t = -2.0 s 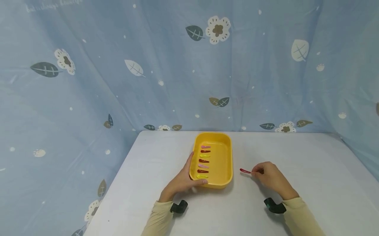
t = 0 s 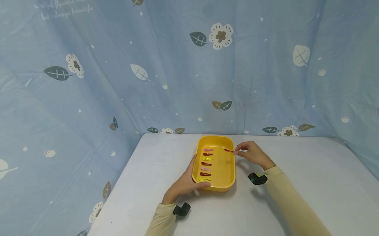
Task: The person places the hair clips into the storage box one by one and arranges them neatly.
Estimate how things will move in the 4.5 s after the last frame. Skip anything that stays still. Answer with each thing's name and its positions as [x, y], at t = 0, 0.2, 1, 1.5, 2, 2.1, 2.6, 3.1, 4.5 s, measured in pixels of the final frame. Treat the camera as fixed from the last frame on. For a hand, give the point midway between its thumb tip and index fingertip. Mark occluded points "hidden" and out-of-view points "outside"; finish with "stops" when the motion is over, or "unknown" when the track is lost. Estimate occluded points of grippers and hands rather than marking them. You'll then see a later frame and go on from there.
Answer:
red hair clip: [229, 151] [227, 151] [221, 149] [218, 148] [218, 149] stops
right hand: [234, 154] [232, 154] [226, 151] [224, 150] [224, 151] [224, 151] [223, 152] [223, 153] [224, 148]

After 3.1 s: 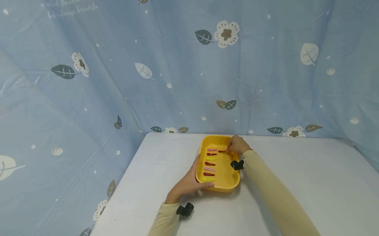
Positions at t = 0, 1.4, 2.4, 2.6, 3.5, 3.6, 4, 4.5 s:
right hand: [227, 153] [228, 148] [243, 147] [250, 150] [268, 171] [269, 174] [271, 183] [271, 188]

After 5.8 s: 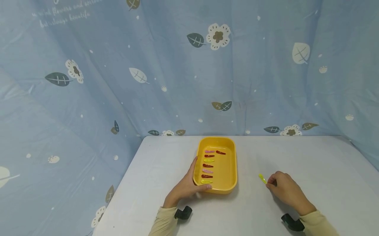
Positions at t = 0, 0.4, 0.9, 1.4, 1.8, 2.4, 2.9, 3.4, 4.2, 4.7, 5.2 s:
yellow hair clip: [263, 179] [263, 179] [263, 179] [262, 179] [261, 180] [260, 179] [257, 170] [251, 163] [238, 157] [232, 157] [227, 156]
right hand: [268, 187] [268, 188] [269, 187] [269, 186] [268, 186] [268, 183] [263, 174] [256, 167] [243, 160] [238, 160] [233, 161]

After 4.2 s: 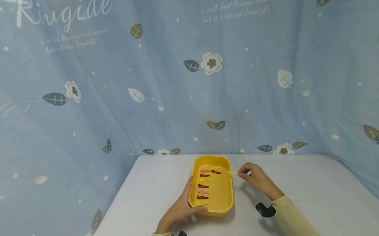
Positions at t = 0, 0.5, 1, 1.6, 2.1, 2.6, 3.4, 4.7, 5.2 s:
yellow hair clip: [233, 174] [227, 173] [223, 173] [218, 174] [216, 171] [213, 173] stops
right hand: [238, 177] [233, 177] [228, 178] [225, 177] [221, 174] [219, 174] [218, 178] [217, 176] [217, 164]

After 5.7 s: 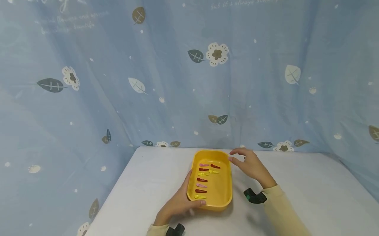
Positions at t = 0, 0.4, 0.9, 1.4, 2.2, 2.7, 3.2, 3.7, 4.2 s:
blue hair clip: [280, 208] [280, 208] [280, 208] [280, 208] [280, 208] [279, 207] [276, 207] [271, 198] [262, 186]
right hand: [229, 158] [246, 162] [273, 176] [284, 201] [285, 216] [284, 216] [284, 215] [279, 204] [268, 192]

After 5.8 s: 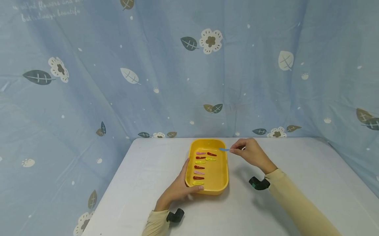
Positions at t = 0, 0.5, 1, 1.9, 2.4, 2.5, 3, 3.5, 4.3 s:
blue hair clip: [225, 150] [217, 149] [212, 148] [206, 154] [207, 160] [207, 161] [208, 164] stops
right hand: [230, 151] [223, 150] [216, 149] [210, 155] [210, 160] [211, 161] [212, 163] [213, 164] [214, 165]

